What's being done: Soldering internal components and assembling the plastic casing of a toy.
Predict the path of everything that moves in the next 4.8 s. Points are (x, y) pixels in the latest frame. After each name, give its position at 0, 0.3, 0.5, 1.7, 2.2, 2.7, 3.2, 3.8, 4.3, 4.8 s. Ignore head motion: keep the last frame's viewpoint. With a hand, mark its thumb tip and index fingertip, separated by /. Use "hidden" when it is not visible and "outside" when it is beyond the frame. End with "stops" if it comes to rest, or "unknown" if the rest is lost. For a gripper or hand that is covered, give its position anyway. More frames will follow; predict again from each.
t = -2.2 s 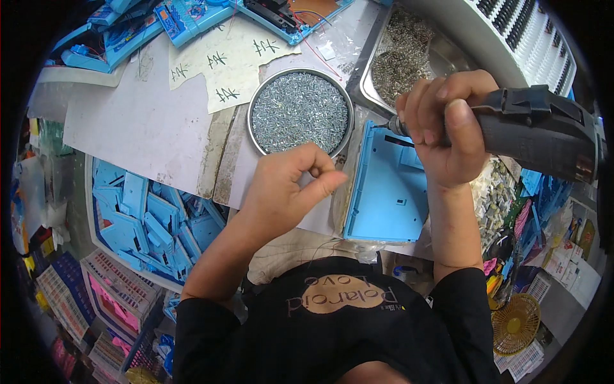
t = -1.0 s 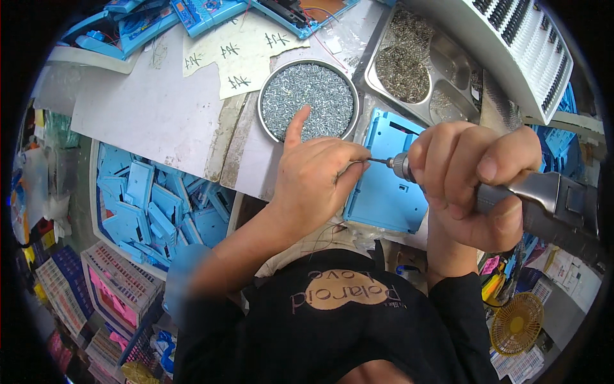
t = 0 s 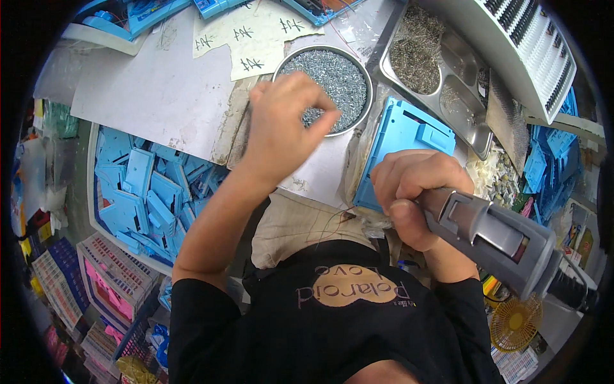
gray electric screwdriver: (489, 240) (542, 240) (531, 249) (541, 248) (530, 243) (541, 224) (534, 204) (563, 254) (568, 223) (564, 178)
closed blue plastic toy casing: (408, 144) (408, 144) (408, 144) (408, 144) (408, 144) (408, 144) (408, 144) (442, 184) (123, 214) (113, 209)
open blue toy casing with circuit board: (324, 7) (324, 7) (324, 7) (324, 7) (324, 7) (324, 7) (324, 7) (324, 7) (324, 7) outside
left hand: (334, 116)/(330, 113) (361, 187)/(371, 176) (361, 190)/(373, 179) (376, 195)/(409, 183) (380, 198)/(410, 185) (398, 197)/(421, 180) (402, 195)/(425, 179) (421, 141)/(434, 120) (120, 220)/(113, 241) outside/(299, 2)
right hand: (376, 208)/(401, 191) (513, 272)/(499, 217) (499, 276)/(488, 224) (512, 252)/(508, 222) (480, 240)/(482, 213) (515, 190)/(508, 171) (510, 180)/(500, 166) (546, 251)/(542, 221) (555, 209)/(551, 189) (541, 189)/(556, 157)

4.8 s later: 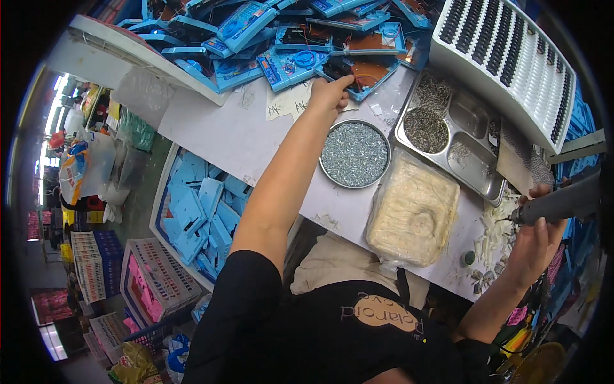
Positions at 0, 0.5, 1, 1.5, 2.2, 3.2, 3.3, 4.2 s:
gray electric screwdriver: (566, 203) (525, 123) stops
open blue toy casing with circuit board: (363, 73) (416, 230) (422, 219) (416, 208) stops
left hand: (351, 79)/(345, 81) (370, 191)/(391, 169) (425, 179)/(427, 167) (405, 240)/(408, 228) (403, 267)/(417, 261) (365, 247)/(372, 236) (363, 249)/(371, 242) (360, 249)/(368, 241)
right hand: (540, 219)/(559, 186) (483, 202)/(455, 197) (458, 213)/(468, 193) (430, 210)/(436, 207) (416, 295)/(418, 279) (378, 264)/(385, 251) (414, 254)/(423, 238) (579, 122)/(580, 117)

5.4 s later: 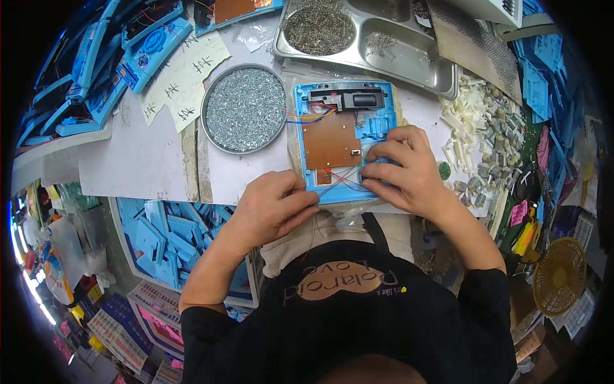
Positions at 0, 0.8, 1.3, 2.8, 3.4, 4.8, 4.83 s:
white plastic button piece: hidden hidden hidden (454, 122) (477, 143) (406, 206) (417, 208)
left hand: (311, 211)/(314, 200) (312, 211)/(318, 198) (315, 211)/(319, 197) (299, 211)/(304, 199) (419, 57)/(410, 55) (341, 190)/(346, 173) (332, 192)/(338, 172)
right hand: (369, 183)/(369, 172) (370, 182)/(366, 170) (371, 186)/(358, 169) (444, 132)/(450, 119) (467, 146)/(474, 136) (423, 220)/(428, 204) (431, 220)/(436, 204)

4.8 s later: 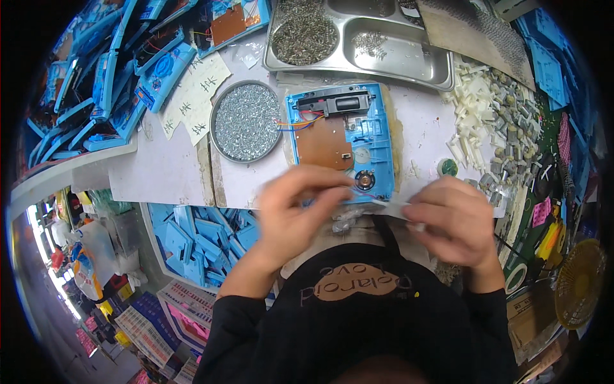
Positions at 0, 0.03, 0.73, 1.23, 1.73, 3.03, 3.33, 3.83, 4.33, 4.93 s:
white plastic button piece: (395, 208) (408, 210) (416, 204) (445, 196) (450, 191) (377, 155) (375, 156) (364, 155) (376, 156) (376, 156)
small metal spring: hidden hidden (379, 193) (417, 204) (422, 195) (353, 156) (353, 154) (347, 153) hidden hidden
left hand: (325, 194)/(328, 177) (313, 196)/(315, 177) (373, 198)/(383, 182) (378, 145)/(379, 139) (371, 172)/(372, 168) (346, 147)/(339, 145) (344, 147)/(340, 145) (339, 149)/(333, 146) (333, 187)/(323, 176) (309, 185)/(302, 176)
right hand: (418, 222)/(415, 206) (426, 222)/(424, 205) (426, 219)/(425, 199) (447, 208)/(440, 181) (452, 203)/(447, 176) (397, 165)/(389, 145) (395, 166)/(385, 146) (385, 169)/(376, 152) (450, 183)/(454, 166) (528, 115)/(534, 111)

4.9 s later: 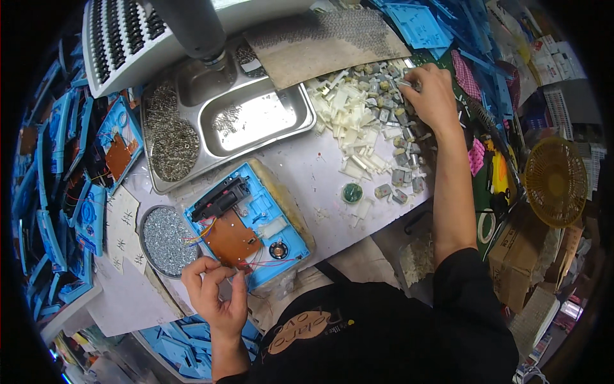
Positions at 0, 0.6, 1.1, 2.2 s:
gray plastic button piece: (411, 84) (372, 234) (425, 191) (364, 183)
left hand: (237, 275)/(227, 272) (361, 242)/(345, 241) (351, 50)/(355, 46) (293, 215)/(279, 213)
right hand: (407, 84)/(411, 75) (376, 246)/(365, 221) (441, 207)/(424, 171) (370, 191)/(361, 172)

